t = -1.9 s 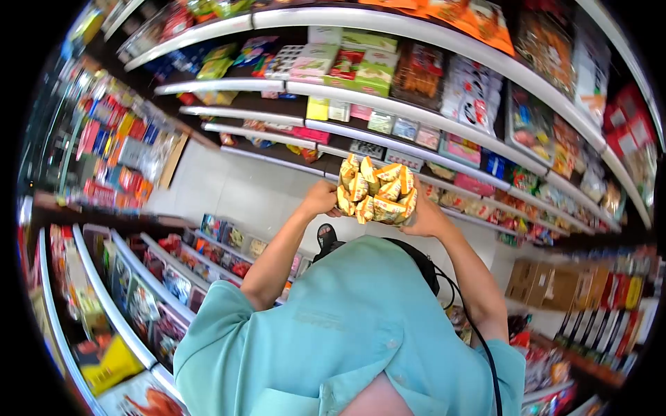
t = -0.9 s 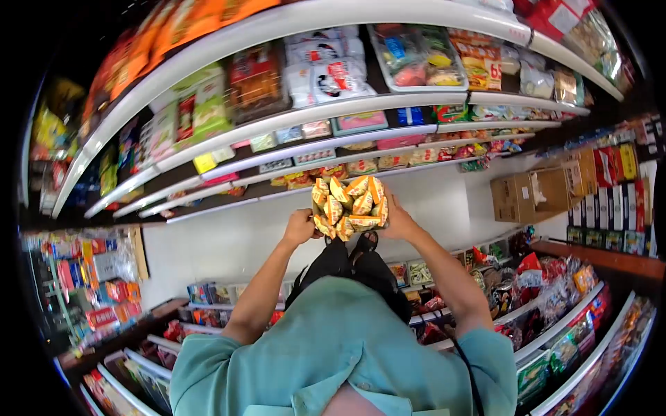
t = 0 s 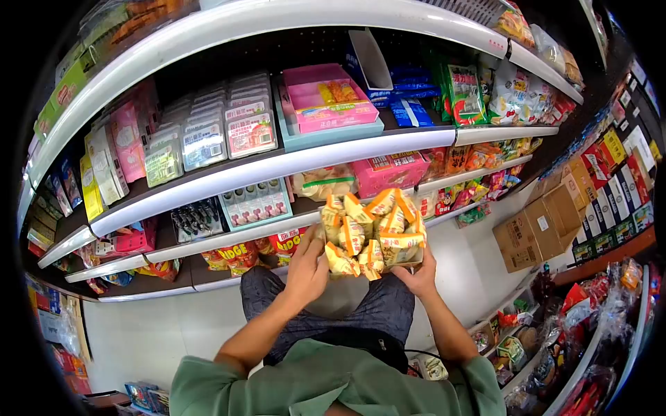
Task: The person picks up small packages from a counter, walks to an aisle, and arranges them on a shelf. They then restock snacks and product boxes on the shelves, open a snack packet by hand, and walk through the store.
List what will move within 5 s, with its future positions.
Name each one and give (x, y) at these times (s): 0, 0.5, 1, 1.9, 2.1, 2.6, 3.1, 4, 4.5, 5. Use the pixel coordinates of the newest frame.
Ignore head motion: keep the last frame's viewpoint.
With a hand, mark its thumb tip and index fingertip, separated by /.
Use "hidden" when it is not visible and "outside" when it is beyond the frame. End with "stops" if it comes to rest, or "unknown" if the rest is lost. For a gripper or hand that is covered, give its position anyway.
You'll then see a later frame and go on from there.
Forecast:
yellow display box of snack packets: (374, 235) (296, 244) (270, 272) (298, 276) (299, 278) (287, 285) (225, 286) (155, 234) stops
pink candy box in light blue tray: (328, 104) (328, 104) (324, 102) (311, 105) (316, 106) (314, 104) (321, 104) (318, 102) (314, 103) (311, 104)
left hand: (326, 254)/(323, 248) (279, 304)/(231, 260) (250, 333)/(205, 282) (266, 330)/(235, 277) (269, 328)/(233, 277) (263, 334)/(225, 288) (231, 334)/(176, 307) (176, 243)/(137, 255) (93, 146)/(88, 130) (91, 141)/(86, 121)
right hand: (392, 268)/(408, 236) (384, 251)/(378, 200) (360, 90)/(370, 102) (349, 94)/(356, 103) (353, 94)/(359, 104) (349, 91)/(347, 98) (356, 86)/(353, 94) (355, 87)/(355, 93) (356, 91)/(353, 98) (354, 92)/(354, 102)

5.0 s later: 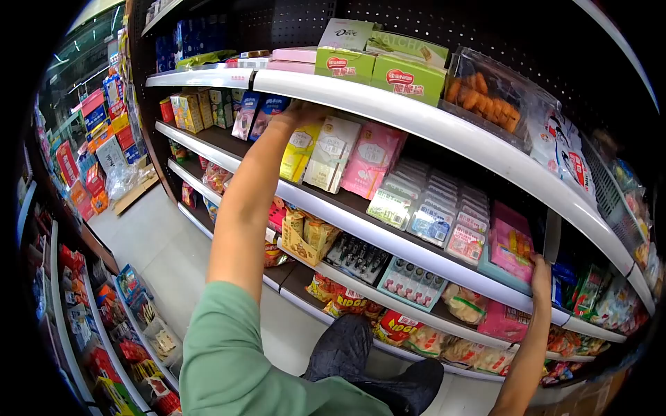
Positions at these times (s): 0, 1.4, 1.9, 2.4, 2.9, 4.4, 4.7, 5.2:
pink candy box in light blue tray: (510, 248) (493, 238) (486, 235) stops
blue and white Oreo display carton: (552, 237) (552, 237) (552, 237) (551, 233) (541, 239) (535, 249) stops
bunch of blue mini Oreo packets: (564, 276) (564, 276) (564, 276) (564, 276) (564, 276) (578, 291) (540, 310) (436, 357)
right hand: (535, 255)/(528, 261) (517, 246)/(509, 249) (504, 242)/(499, 242) (544, 253)/(544, 253) (527, 272)/(525, 271) (572, 314)/(582, 293) (540, 339)/(547, 301) (509, 362)/(509, 327)

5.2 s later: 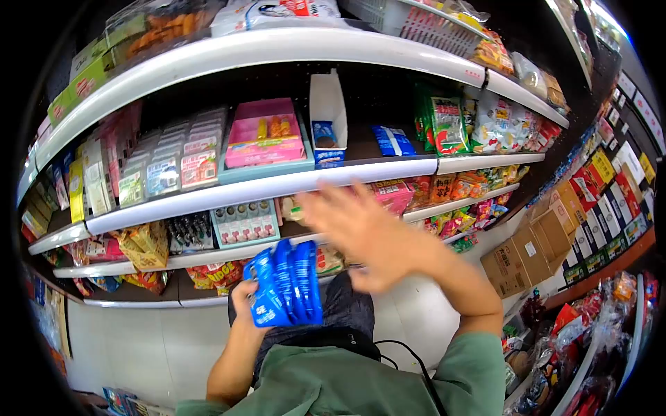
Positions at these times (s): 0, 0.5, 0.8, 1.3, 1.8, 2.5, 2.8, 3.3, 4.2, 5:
bunch of blue mini Oreo packets: (285, 284) (287, 296) (289, 295) (293, 278) (270, 293) (256, 282) (256, 274) (267, 281) (294, 269) (241, 299)
single blue mini Oreo packet: (392, 140) (386, 138) (399, 125) (336, 237) (278, 277) (283, 263) (318, 228) (265, 277) hidden hidden
left hand: (256, 286)/(280, 251) (260, 301)/(277, 272) (265, 300)/(285, 276) (274, 265)/(296, 261) (261, 273)/(281, 260) (229, 263)/(259, 257) (221, 263)/(252, 256) (256, 282)/(256, 260) (230, 290)/(256, 261) (242, 313)/(224, 294)
right hand: (356, 252)/(311, 217) (378, 142)/(395, 123) (401, 126)/(405, 112) (349, 252)/(346, 247) (291, 297)/(279, 293) (288, 255)/(282, 247) (328, 221)/(318, 212) (268, 278)/(275, 270) (294, 249)/(298, 237) (240, 310)/(242, 261)

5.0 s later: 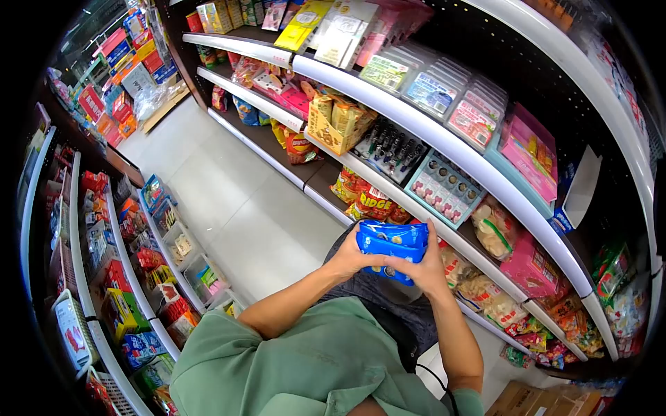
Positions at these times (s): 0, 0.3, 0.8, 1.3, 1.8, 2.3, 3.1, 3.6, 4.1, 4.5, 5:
yellow display box of snack packets: (338, 123) (338, 123) (343, 117) (312, 132) (315, 134) (368, 205) (628, 282) (613, 250) (615, 257) (612, 245) (620, 263)
bunch of blue mini Oreo packets: (392, 248) (401, 251) (440, 301) (449, 310) (447, 309) (453, 323) (531, 408) (517, 409) (516, 393) (511, 384) (510, 377)
left hand: (389, 262)/(382, 230) (374, 235)/(382, 206) (347, 138)/(322, 93) (292, 159)/(263, 107) (297, 165)/(267, 120) (318, 245)/(306, 161) (589, 288)/(628, 226) (584, 246)/(612, 190) (591, 240)/(600, 213) (592, 245)/(591, 242) (601, 241)/(603, 231)
right hand: (389, 259)/(424, 221) (411, 261)/(421, 232) (453, 316)/(464, 272) (466, 327)/(470, 280) (465, 327)/(468, 279) (464, 342)/(488, 255) outside/(583, 374) outside/(565, 378) (516, 415)/(562, 360) (514, 408)/(556, 352) (512, 401)/(554, 339)

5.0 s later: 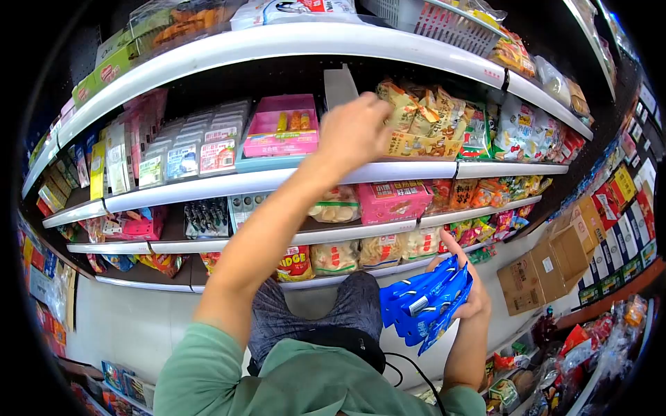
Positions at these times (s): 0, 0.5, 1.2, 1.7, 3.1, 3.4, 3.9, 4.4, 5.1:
blue and white Oreo display carton: (340, 88) (340, 88) (354, 99) (443, 198) (414, 185) (286, 202) (237, 268) (234, 267) (195, 288)
bunch of blue mini Oreo packets: (427, 302) (373, 246) (258, 168) (337, 108) (352, 136) (352, 129) stops
small blue and brown Oreo snack pack: (341, 127) (341, 127) hidden hidden hidden (308, 226) (233, 272) (232, 275) (271, 97)
left hand: (392, 128)/(387, 119) (374, 290)/(384, 241) (255, 185)/(256, 154) (363, 103)/(350, 103) (373, 133)/(334, 104) (234, 229)/(285, 195) (212, 282)/(229, 245) (204, 282)/(230, 248) (172, 299)/(182, 274)
right hand: (451, 319)/(444, 235) (380, 261)/(395, 174) (359, 134)/(367, 131) (478, 255)/(479, 252) (425, 268)/(436, 258) (343, 288)/(341, 275) (257, 287)/(248, 258) (250, 288)/(240, 264) (282, 96)/(279, 81)

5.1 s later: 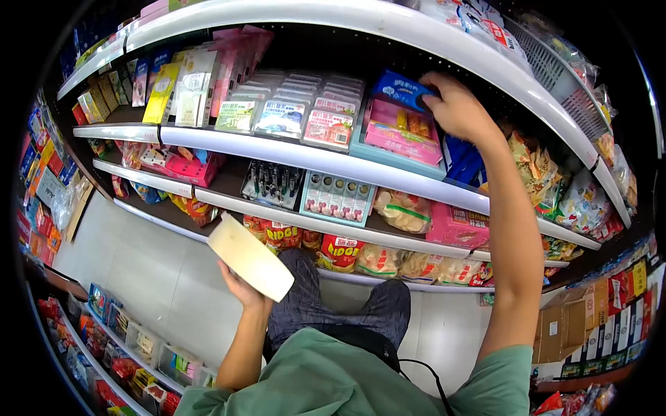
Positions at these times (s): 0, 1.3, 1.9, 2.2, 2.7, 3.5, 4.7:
blue and white Oreo display carton: (251, 258) (291, 275) (336, 283) (375, 300) (449, 317) hidden hidden
left hand: (217, 262)/(235, 237) (283, 285)/(266, 264) (343, 304)/(322, 280) (371, 316)/(359, 291) (445, 322)/(428, 306) unknown
right hand: (425, 98)/(423, 82) (324, 283)/(315, 250) (351, 264)/(353, 263) (398, 281)/(397, 286) (476, 299)/(469, 313) unknown

